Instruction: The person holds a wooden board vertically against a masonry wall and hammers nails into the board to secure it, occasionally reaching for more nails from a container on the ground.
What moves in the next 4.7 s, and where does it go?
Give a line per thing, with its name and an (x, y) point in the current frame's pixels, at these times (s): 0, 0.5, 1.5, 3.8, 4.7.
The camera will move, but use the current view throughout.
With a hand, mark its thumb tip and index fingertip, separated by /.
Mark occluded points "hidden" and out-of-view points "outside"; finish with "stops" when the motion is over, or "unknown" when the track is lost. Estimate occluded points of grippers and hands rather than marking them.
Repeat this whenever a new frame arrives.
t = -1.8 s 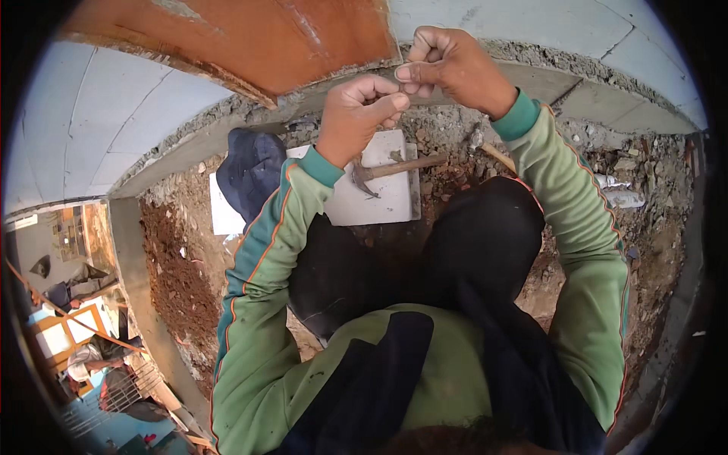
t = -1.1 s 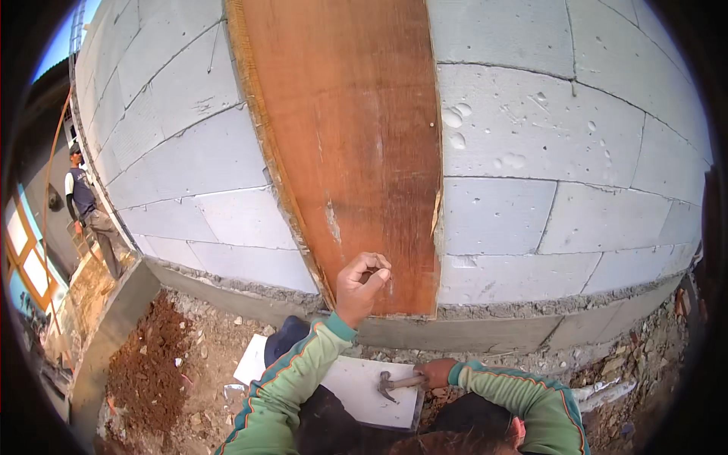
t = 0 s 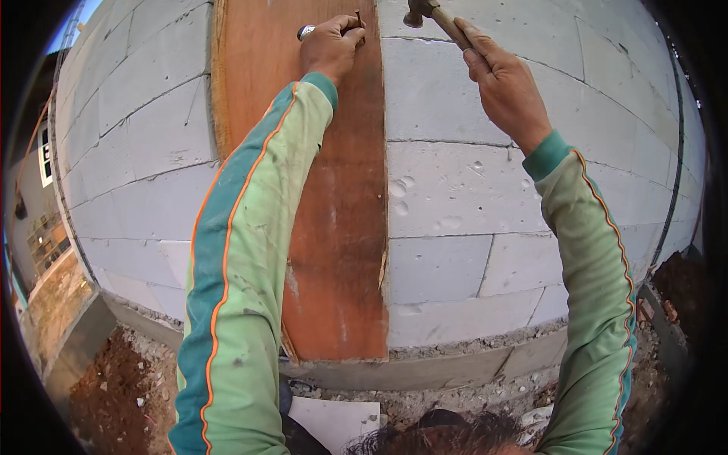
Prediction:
metal nail: (358, 18) (356, 9) outside hidden hidden
left hand: (359, 32)/(358, 28) (363, 31)/(360, 28) outside (226, 47)/(226, 23) (230, 38)/(223, 26)
right hand: (464, 50)/(460, 27) (414, 15)/outside outside outside outside

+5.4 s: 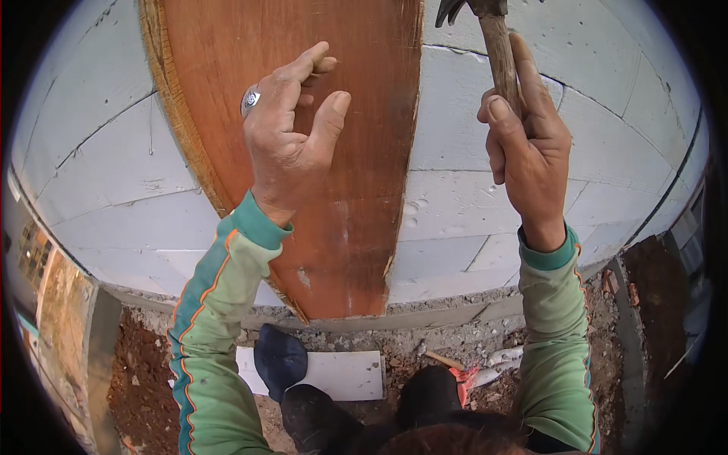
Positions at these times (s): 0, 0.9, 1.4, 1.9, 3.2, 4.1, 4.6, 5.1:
claw hammer with wooden handle: (497, 48) (456, 2) outside (452, 255) (345, 132) (588, 160) (572, 140) (443, 4)
metal nail: hidden hidden (458, 7) (96, 127) hidden (373, 26) (410, 21) (411, 7)
left hand: (341, 101)/(320, 50) (406, 41)/(433, 47) outside (116, 120)/(134, 118) (119, 112)/(132, 111) (393, 25)/(391, 28) (398, 30)/(416, 26) (396, 16)/(406, 13)
right hand: (501, 99)/(511, 43) (488, 29)/(484, 25) unknown

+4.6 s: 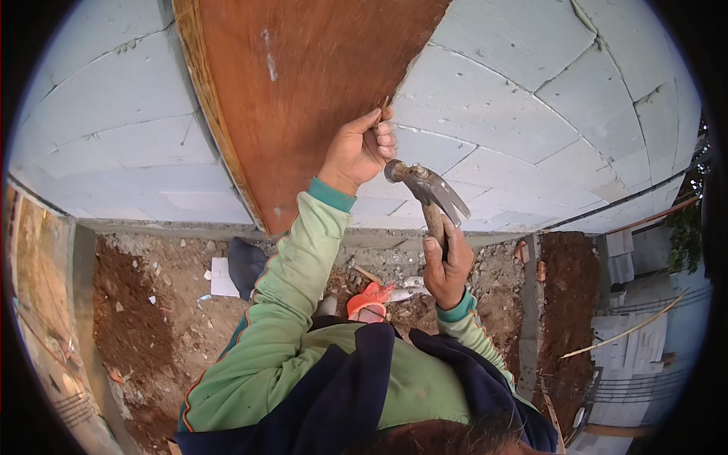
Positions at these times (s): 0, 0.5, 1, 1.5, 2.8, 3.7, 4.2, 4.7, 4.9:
claw hammer with wooden handle: (431, 210) (388, 158) (364, 179) (394, 141) (382, 242) (400, 220) (389, 179) (400, 125) (397, 123)
left hand: (374, 110)/(385, 115) (376, 100)/(382, 107) (385, 106)/(388, 108) (383, 107)/(388, 112) (224, 111)/(197, 107) stops
right hand: (429, 239)/(441, 217) (437, 193)/(403, 162) (425, 202)/(376, 183) (443, 178)/(408, 145) (439, 189)/(404, 178) (443, 177)/(408, 170) (443, 165)/(406, 153) (445, 148)/(416, 124) (440, 146)/(416, 123)

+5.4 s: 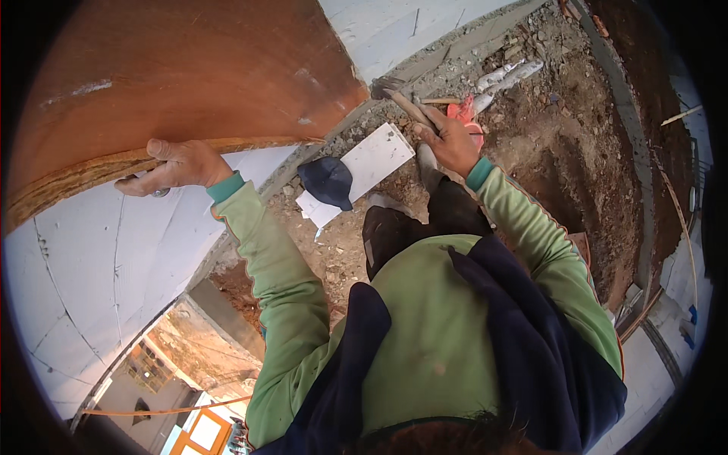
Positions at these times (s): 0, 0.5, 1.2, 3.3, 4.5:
claw hammer with wooden handle: (407, 106) (407, 182) (392, 150) stops
left hand: (150, 143)/(120, 181) (290, 174)/(273, 180) (359, 150)/(350, 140) (361, 133)/(360, 128) (360, 159)/(357, 144)
right hand: (417, 129)/(417, 107) (409, 191)/(411, 188) (410, 128)/(409, 127) (403, 138)/(406, 135) (417, 140)/(417, 136)

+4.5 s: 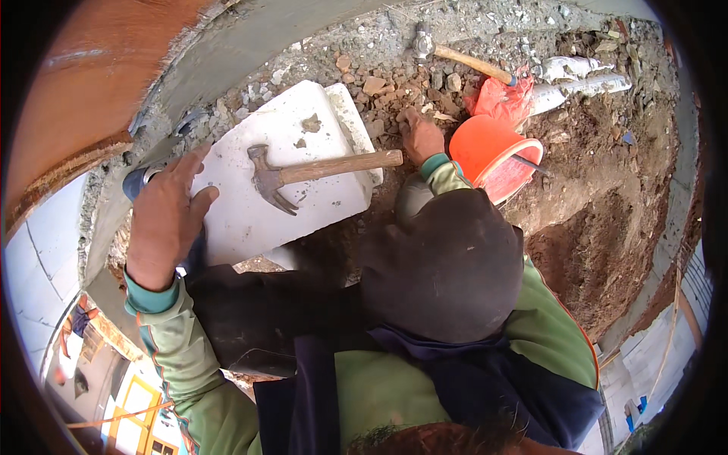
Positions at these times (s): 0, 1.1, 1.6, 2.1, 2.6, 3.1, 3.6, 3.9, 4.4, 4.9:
claw hammer with wooden handle: (316, 169) (316, 169) (315, 54) (245, 7) (240, 5) (190, 30) (264, 19) (256, 13) (228, 19) (227, 6)
left hand: (210, 194)/(210, 145) (230, 79)/(270, 58) (142, 76)/(163, 67) (135, 65)/(166, 59) (145, 47)/(173, 48) (154, 32)/(168, 52) (150, 26)/(184, 17) (134, 25)/(181, 13) (131, 27)/(177, 22) (131, 23)/(177, 10)
right hand: (401, 129)/(403, 119) (312, 119)/(318, 109) (364, 90)/(375, 92) (287, 19)/(303, 32) (292, 10)/(302, 35) (270, 5)/(288, 40) outside outside outside outside

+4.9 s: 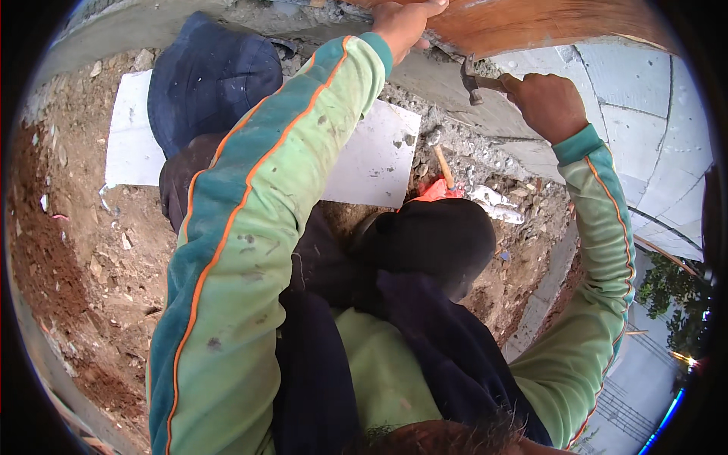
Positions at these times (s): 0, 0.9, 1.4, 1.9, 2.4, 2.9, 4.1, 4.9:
claw hammer with wooden handle: (489, 83) (492, 157) (419, 114) (460, 51) (462, 52) (464, 52) (513, 68) (470, 105)
left hand: outside/(431, 16) outside/(398, 16) (378, 10)/(385, 20) (364, 33)/(370, 40) (380, 22)/(387, 30) (383, 6)/(386, 12) (374, 7)/(381, 7) (375, 9)/(383, 8)
right hand: (516, 93)/(513, 84) (535, 167)/(529, 165) (430, 132)/(418, 139) (449, 72)/(443, 84) (451, 75)/(442, 84) (455, 78)/(444, 82) (473, 85)/(478, 58) (433, 84)/(445, 82)

